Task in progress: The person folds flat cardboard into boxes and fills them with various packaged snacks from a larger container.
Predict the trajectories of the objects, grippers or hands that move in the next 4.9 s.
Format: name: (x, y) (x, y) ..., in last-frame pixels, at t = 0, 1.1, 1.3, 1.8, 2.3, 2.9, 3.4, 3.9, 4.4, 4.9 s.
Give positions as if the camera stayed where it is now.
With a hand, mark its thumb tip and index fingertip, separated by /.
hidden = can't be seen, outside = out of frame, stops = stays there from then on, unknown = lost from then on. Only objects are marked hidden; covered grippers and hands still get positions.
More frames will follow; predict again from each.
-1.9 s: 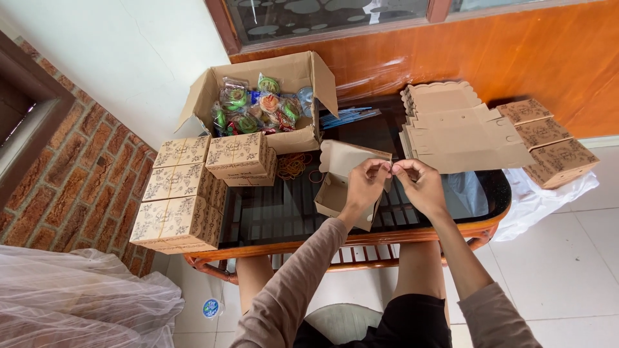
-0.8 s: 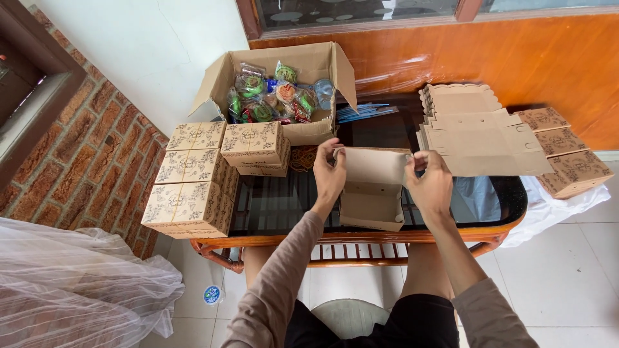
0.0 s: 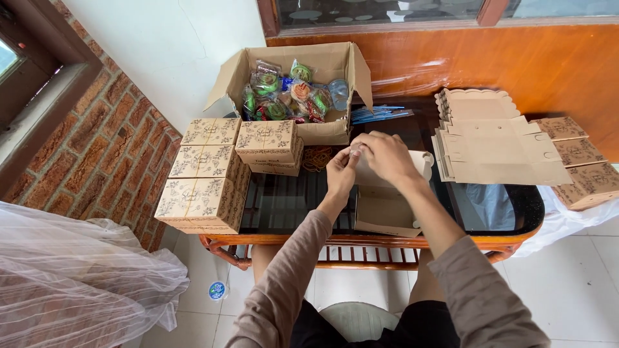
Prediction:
left hand: (358, 150)/(357, 145) (370, 150)/(371, 148) (370, 150)/(371, 149) (367, 157)/(369, 155) (369, 161)/(365, 152) (363, 158)/(366, 154) (356, 155)/(362, 157) (364, 166)/(369, 158) (378, 166)/(376, 162) (375, 166)/(375, 162)
right hand: (361, 146)/(357, 150) (378, 151)/(378, 150) (379, 151)/(379, 150) (378, 151)/(377, 151) (379, 159)/(384, 161) (378, 158)/(379, 158) (375, 156)/(375, 156) (368, 168)/(370, 154) (373, 158)/(378, 164) (373, 160)/(377, 164)

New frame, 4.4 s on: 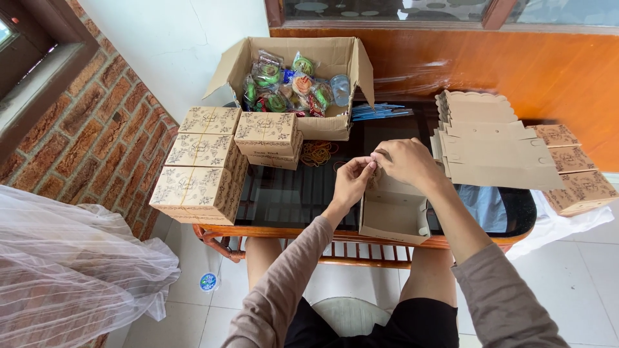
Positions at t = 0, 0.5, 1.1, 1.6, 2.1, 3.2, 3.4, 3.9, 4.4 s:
left hand: (379, 164)/(378, 160) (376, 164)/(376, 160) (376, 159)/(377, 157) (372, 184)/(370, 181) (380, 163)/(377, 159) (369, 157)/(373, 154) (370, 159)/(373, 155) stops
right hand: (375, 156)/(379, 163) (375, 158)/(379, 162) (381, 163)/(381, 164) (383, 159)/(379, 159) (388, 160)/(379, 162) (398, 156)/(398, 150) (371, 164)/(386, 173) (382, 158)/(381, 158) (382, 156)/(382, 155)

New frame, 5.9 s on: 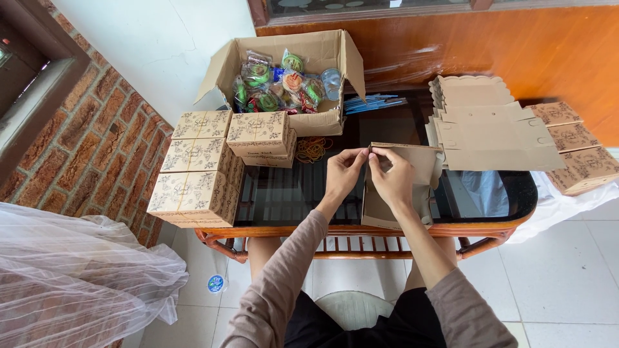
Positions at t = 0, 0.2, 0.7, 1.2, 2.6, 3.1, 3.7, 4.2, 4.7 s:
left hand: (368, 151)/(368, 149) (367, 150)/(368, 148) (360, 146)/(366, 149) (369, 150)/(369, 151) (370, 152)/(371, 147) (372, 152)/(374, 138) (368, 155)/(366, 151) (370, 173)/(362, 162) (371, 168)/(380, 153)
right hand: (372, 156)/(370, 150) (370, 154)/(371, 149) (373, 153)/(374, 153) (372, 153)/(373, 153) (377, 154)/(376, 151) (382, 156)/(380, 154) (402, 167)/(407, 157) (424, 179)/(438, 165) (412, 185)/(412, 169)

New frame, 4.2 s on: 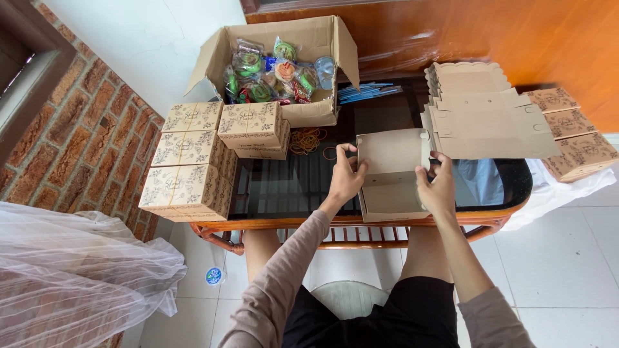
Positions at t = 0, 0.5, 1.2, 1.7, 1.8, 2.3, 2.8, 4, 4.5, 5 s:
left hand: (365, 163)/(356, 152) (365, 158)/(374, 143) (382, 176)/(387, 171) (386, 173)/(390, 172) (376, 173)/(379, 172) (359, 169)/(359, 166) (359, 166)/(339, 142) (344, 146)/(338, 142) (308, 92)/(309, 123) (315, 69)/(313, 67)
right hand: (419, 169)/(433, 154) (407, 174)/(407, 159) (409, 173)/(404, 168) (407, 174)/(401, 170) (407, 174)/(401, 169) (407, 173)/(402, 165) (410, 171)/(407, 164) (410, 149)/(428, 147) (355, 88)/(353, 95) (312, 39)/(309, 37)

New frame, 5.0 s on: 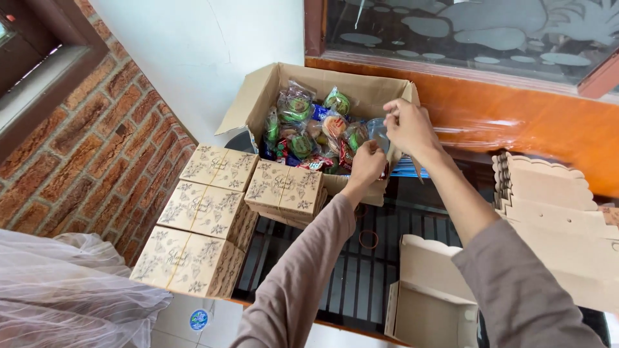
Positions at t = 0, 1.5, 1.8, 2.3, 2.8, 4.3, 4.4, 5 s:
small folding cardboard snack box: (435, 294) (435, 294) (435, 294) (435, 294) (435, 294) (435, 294) (435, 294) (445, 285)
clear plastic water cup: (379, 132) (386, 147) (411, 184) (480, 328) (473, 338) (465, 326) (466, 323) (467, 318)
left hand: (380, 150)/(376, 141) (386, 132)/(369, 136) (414, 172)/(389, 167) (489, 309)/(460, 291) (476, 314)/(430, 287) (460, 335)/(435, 295) (462, 334)/(435, 291) (469, 322)/(438, 290)
right hand: (387, 118)/(382, 112) (384, 121)/(393, 138) (417, 162)/(400, 160) (504, 320)/(486, 320) (499, 329)/(478, 324) (480, 316)/(484, 331) (482, 315)/(479, 321) (480, 308)/(500, 306)

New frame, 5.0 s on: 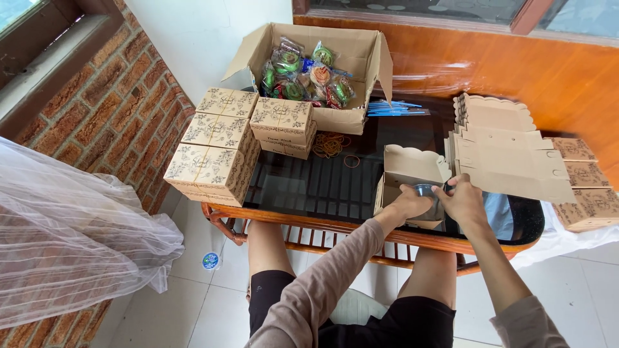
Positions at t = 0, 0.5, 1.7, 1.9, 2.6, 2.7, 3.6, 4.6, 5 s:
green pastry in clear wrapper: (340, 90) (340, 90) (340, 90) (340, 90) (338, 85) (338, 86) (339, 91) (344, 96) (373, 141)
left hand: (427, 198)/(407, 188) (428, 193)/(411, 191) (367, 121)/(369, 127) (348, 98)/(350, 100) (335, 94)/(338, 94) (336, 96)/(339, 96) (341, 97)/(332, 77) (344, 79)/(338, 79) (371, 122)/(361, 123)
right hand: (435, 188)/(451, 187) (426, 191)/(449, 188) (388, 126)/(384, 125) (357, 103)/(350, 99) (340, 87)/(336, 84) (340, 90)/(336, 86) (344, 85)/(343, 82) (334, 85)/(340, 71) (373, 129)/(380, 126)

